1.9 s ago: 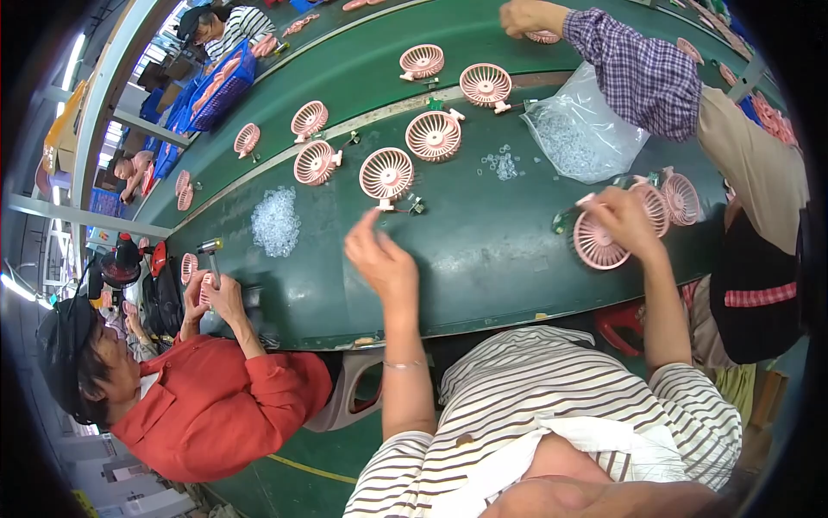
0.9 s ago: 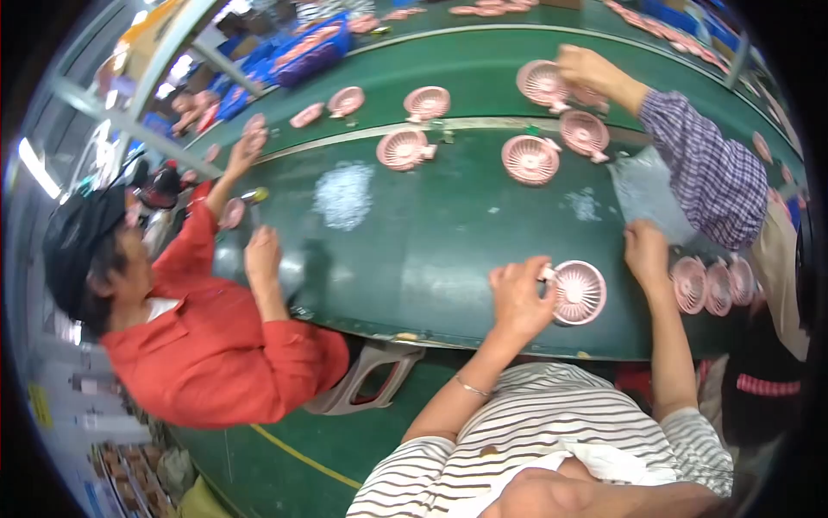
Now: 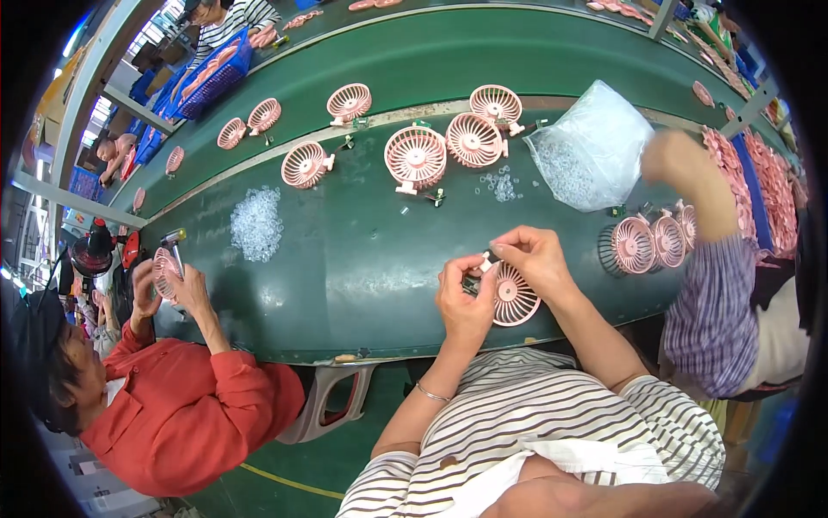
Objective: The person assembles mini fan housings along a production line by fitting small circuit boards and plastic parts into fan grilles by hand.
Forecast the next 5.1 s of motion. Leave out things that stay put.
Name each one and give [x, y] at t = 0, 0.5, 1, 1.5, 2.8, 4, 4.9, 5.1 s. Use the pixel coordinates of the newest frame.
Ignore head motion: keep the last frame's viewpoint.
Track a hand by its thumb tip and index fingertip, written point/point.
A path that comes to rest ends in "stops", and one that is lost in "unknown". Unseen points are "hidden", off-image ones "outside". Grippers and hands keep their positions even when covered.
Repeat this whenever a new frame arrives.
pink fan grille housing: [511, 294] [513, 295] [511, 304] [513, 304] [615, 247] stops
pink fan grille housing: [415, 153] [415, 153] [415, 153] [415, 153] [503, 276] [492, 300] [510, 288] [510, 287]
left hand: [492, 270]/[479, 261] [495, 272]/[477, 272] [492, 272]/[479, 266] [494, 275]/[484, 269] [467, 258]/[452, 231] [477, 271]/[465, 253] [497, 265]/[483, 248] [497, 265]/[483, 249]
right hand: [497, 247]/[495, 245] [495, 251]/[494, 251] [499, 271]/[496, 260] [510, 283]/[505, 270] [535, 187]/[538, 182] [489, 245]/[489, 241] [502, 234]/[497, 225] [502, 234]/[499, 223]

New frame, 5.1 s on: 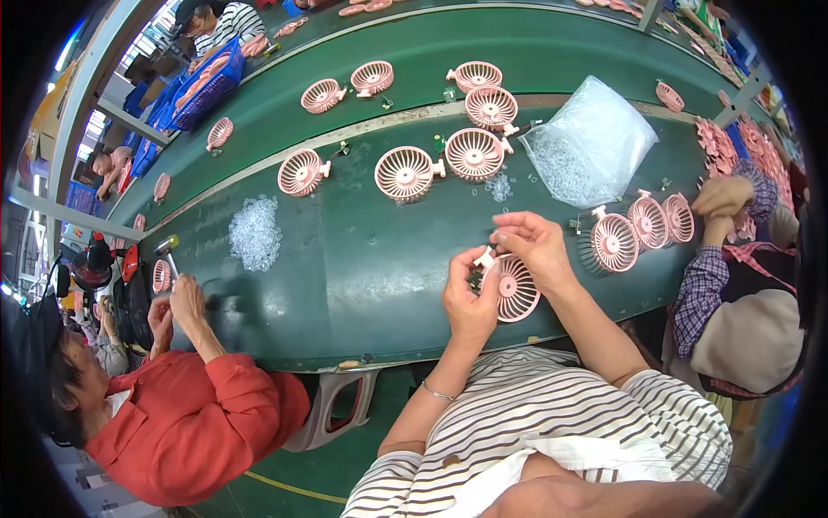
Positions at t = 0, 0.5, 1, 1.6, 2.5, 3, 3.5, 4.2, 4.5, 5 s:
pink fan grille housing: [511, 287] [512, 289] [515, 291] [511, 293] [516, 291] [519, 293] [519, 293] [518, 292] [515, 294] [568, 264]
left hand: [497, 266]/[482, 250] [496, 269]/[479, 255] [497, 268]/[482, 256] [493, 268]/[479, 255] [497, 268]/[485, 250] [499, 269]/[489, 251] [498, 269]/[491, 251] [499, 269]/[481, 245] [496, 270]/[490, 252] [459, 247]/[444, 230]
right hand: [500, 234]/[496, 224] [498, 243]/[496, 237] [498, 247]/[492, 242] [506, 259]/[497, 249] [497, 247]/[497, 250] [496, 252]/[497, 252] [498, 248]/[498, 252] [514, 253]/[503, 247] [509, 264]/[500, 252] [562, 238]/[557, 231]

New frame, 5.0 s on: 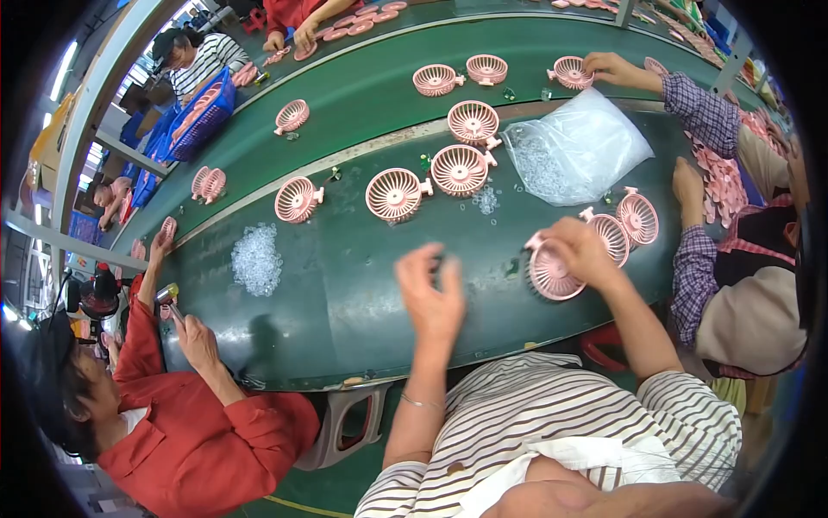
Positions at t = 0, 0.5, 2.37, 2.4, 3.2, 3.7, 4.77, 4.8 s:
pink fan grille housing: [556, 268] [631, 204] stops
pink fan grille housing: [393, 194] [385, 205] [504, 300] [504, 298] [500, 299] [494, 296] [588, 237] [588, 240]
pink fan grille housing: [572, 71] [572, 71] [572, 71] [572, 71] [572, 71] [572, 71] [510, 206] [508, 224]
left hand: [447, 262]/[431, 247] [363, 223]/[347, 218] [486, 286]/[465, 267] [485, 285]/[465, 269] [484, 283]/[470, 275] [478, 278]/[465, 262] [416, 218]/[404, 204] [427, 232]/[414, 218]
right hand: [548, 243]/[543, 237] [518, 226]/[517, 215] [494, 241]/[493, 240] [490, 244]/[488, 244] [489, 264]/[483, 258] [485, 275]/[472, 262] [586, 219]/[589, 213] [587, 221]/[591, 214]

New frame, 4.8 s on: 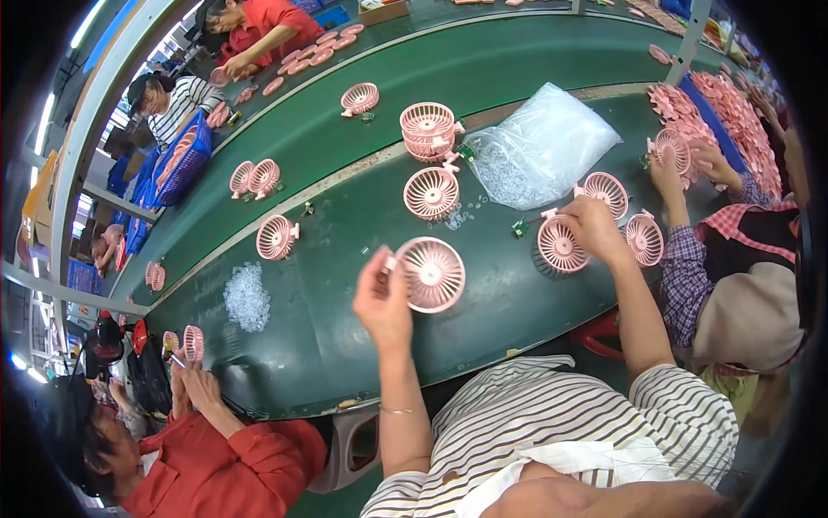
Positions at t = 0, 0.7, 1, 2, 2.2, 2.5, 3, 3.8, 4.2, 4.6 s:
pink fan grille housing: [564, 242] [616, 244] stops
pink fan grille housing: [428, 275] [457, 308] [467, 308] [470, 323] [473, 322] [471, 324] [458, 326] [557, 246] [560, 239] [560, 239]
pink fan grille housing: [427, 123] [427, 123] [427, 123] [427, 123] [427, 123] [427, 123] [427, 123] [427, 123] [415, 147] [380, 167]
pink fan grille housing: [428, 141] [428, 141] [428, 141] [428, 141] [428, 141] [428, 141] [428, 141] [428, 141] [418, 165] [384, 183]
pink fan grille housing: [430, 153] [430, 153] [430, 153] [430, 153] [430, 153] [430, 153] [430, 153] [430, 153] [422, 179] [388, 194]
left hand: [396, 259]/[383, 246] [437, 291]/[424, 281] [447, 291]/[430, 282] [450, 308]/[435, 299] [452, 307]/[438, 307] [452, 306]/[439, 313] [444, 305]/[424, 296] [424, 196]/[430, 177] [418, 195]/[419, 177] [376, 209]/[365, 190]
right hand: [563, 221]/[566, 213] [487, 198]/[483, 197] [435, 259]/[434, 253] [450, 275]/[448, 270] [452, 284]/[449, 281] [448, 285]/[446, 283] [450, 308]/[440, 287] [565, 222]/[566, 217] [493, 214]/[487, 206] [480, 207]/[479, 201]

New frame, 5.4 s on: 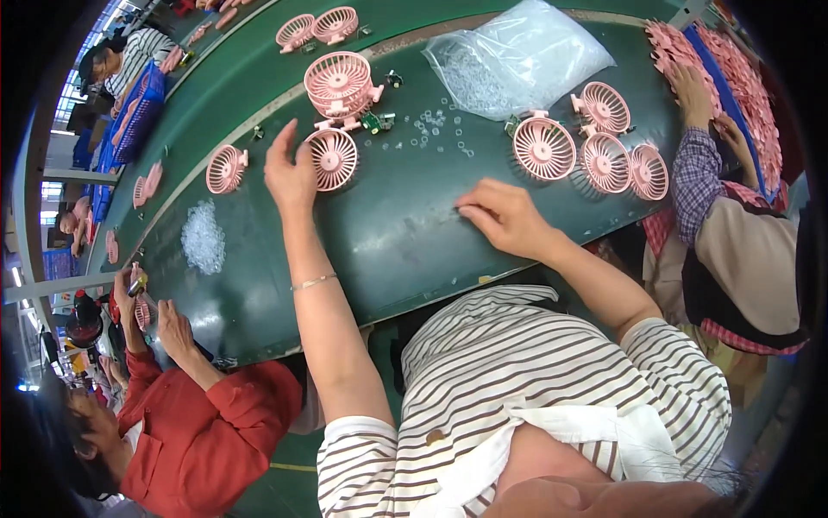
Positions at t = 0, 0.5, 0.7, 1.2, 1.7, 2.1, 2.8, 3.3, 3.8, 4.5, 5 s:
pink fan grille housing: [330, 159] [330, 159] [338, 159] [311, 124] [233, 135] [435, 227] [455, 230] [451, 234] [452, 233] [446, 234] [525, 187]
left hand: [304, 142]/[295, 123] [294, 194]/[289, 181] [317, 164]/[318, 145] [308, 106]/[318, 98] [252, 120]/[261, 98] [405, 201]/[383, 177] [432, 211]/[414, 186] [430, 216]/[410, 198] [430, 217]/[408, 205] [428, 215]/[409, 197] [359, 149]/[355, 129]
right hand: [471, 212]/[467, 204] [473, 280]/[465, 274] [481, 277]/[477, 272] [462, 248]/[458, 242] [375, 170]/[373, 170] [409, 145]/[407, 141] [436, 185]/[436, 178] [430, 189]/[431, 184] [427, 191]/[426, 186] [436, 208]/[424, 191] [530, 158]/[520, 149]

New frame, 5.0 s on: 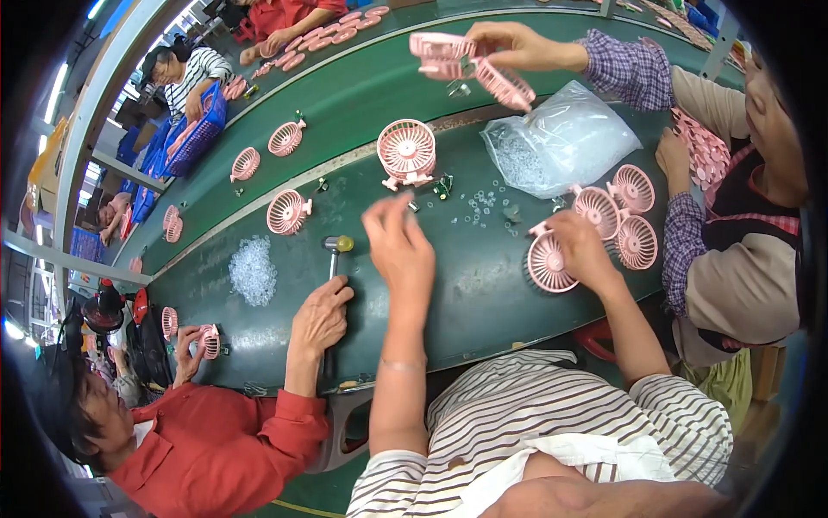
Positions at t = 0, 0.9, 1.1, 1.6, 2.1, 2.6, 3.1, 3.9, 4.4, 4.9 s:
pink fan grille housing: [554, 260] [572, 244] stops
pink fan grille housing: [406, 146] [428, 285] [440, 309] [455, 298] [482, 309] [494, 310] [493, 310] [491, 312] [552, 257] [559, 256]
pink fan grille housing: [408, 163] [408, 163] [408, 163] [408, 163] [408, 163] [408, 163] [408, 163] [408, 163] [439, 203] [457, 294]
left hand: [416, 216]/[415, 197] [435, 276]/[428, 272] [423, 277]/[419, 260] [429, 285]/[421, 264] [466, 291]/[450, 272] [478, 292]/[456, 285] [478, 292]/[464, 295] [472, 294]/[460, 274] [425, 219]/[392, 214] [429, 280]/[420, 264]
right hand: [559, 235]/[551, 226] [512, 233]/[517, 229] [520, 233]/[518, 228] [481, 252]/[481, 251] [477, 265]/[474, 260] [472, 272]/[472, 272] [474, 272]/[471, 271] [484, 294]/[473, 276] [555, 229]/[556, 221] [492, 254]/[494, 247]

